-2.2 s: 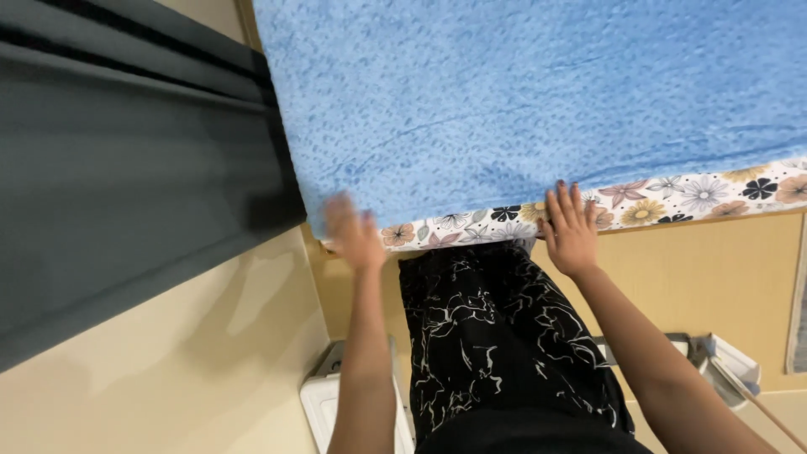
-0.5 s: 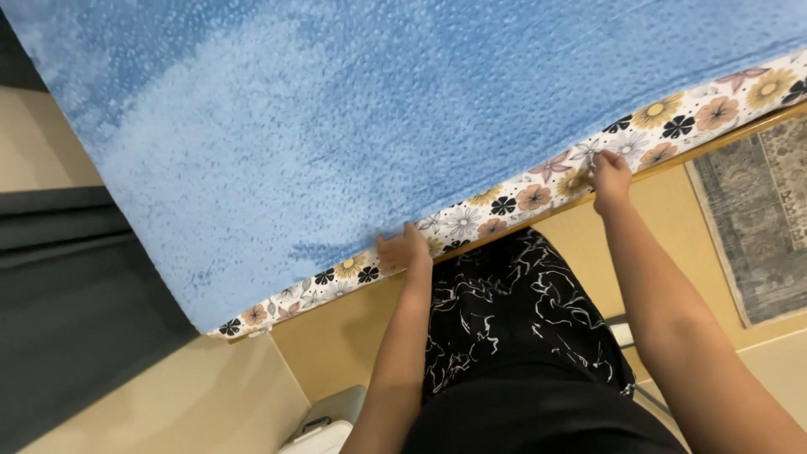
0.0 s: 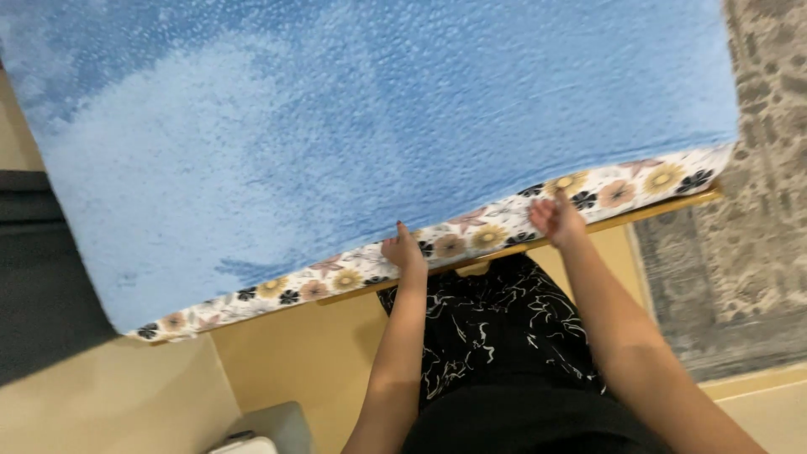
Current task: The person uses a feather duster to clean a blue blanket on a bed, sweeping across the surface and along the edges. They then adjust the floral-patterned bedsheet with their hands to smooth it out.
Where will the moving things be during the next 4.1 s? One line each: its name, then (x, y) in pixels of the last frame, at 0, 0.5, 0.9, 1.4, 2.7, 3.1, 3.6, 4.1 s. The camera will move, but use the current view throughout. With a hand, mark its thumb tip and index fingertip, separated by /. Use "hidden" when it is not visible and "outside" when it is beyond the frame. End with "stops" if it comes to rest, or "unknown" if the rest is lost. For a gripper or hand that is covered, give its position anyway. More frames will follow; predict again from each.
blue fleece blanket: (347, 95) (361, 114) (366, 104) (346, 121) (353, 101) stops
left hand: (401, 222)/(387, 238) (464, 226)/(454, 241) (466, 247)/(463, 258) (409, 271)/(418, 278) (337, 256)/(319, 236) (273, 301)/(244, 313) (243, 345)/(203, 344) (246, 408)/(220, 399)
right hand: (561, 187)/(543, 199) (602, 198)/(593, 199) (615, 228)/(609, 228) (676, 226)/(653, 234) (455, 209)/(455, 186) (431, 229)/(439, 216) (286, 307)/(282, 282) (244, 424)/(228, 415)

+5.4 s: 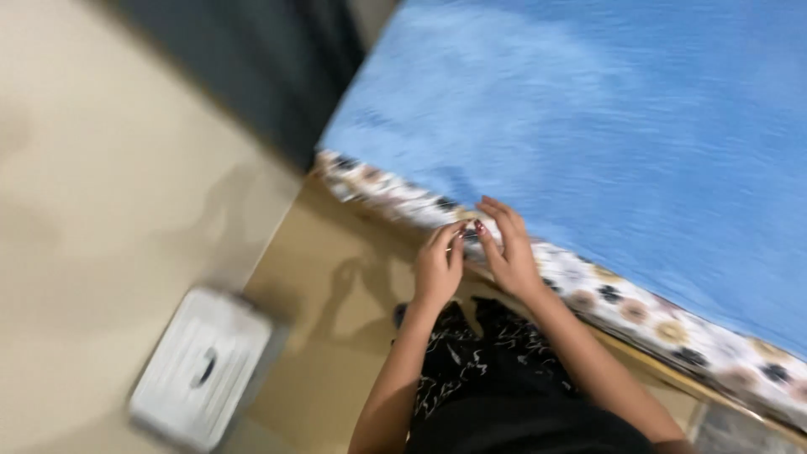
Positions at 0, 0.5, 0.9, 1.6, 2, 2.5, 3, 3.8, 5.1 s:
left hand: (459, 238)/(462, 224) (736, 285)/(732, 286) outside outside outside outside outside outside outside
right hand: (480, 229)/(480, 203) (761, 312)/(748, 291) outside outside outside outside outside outside outside

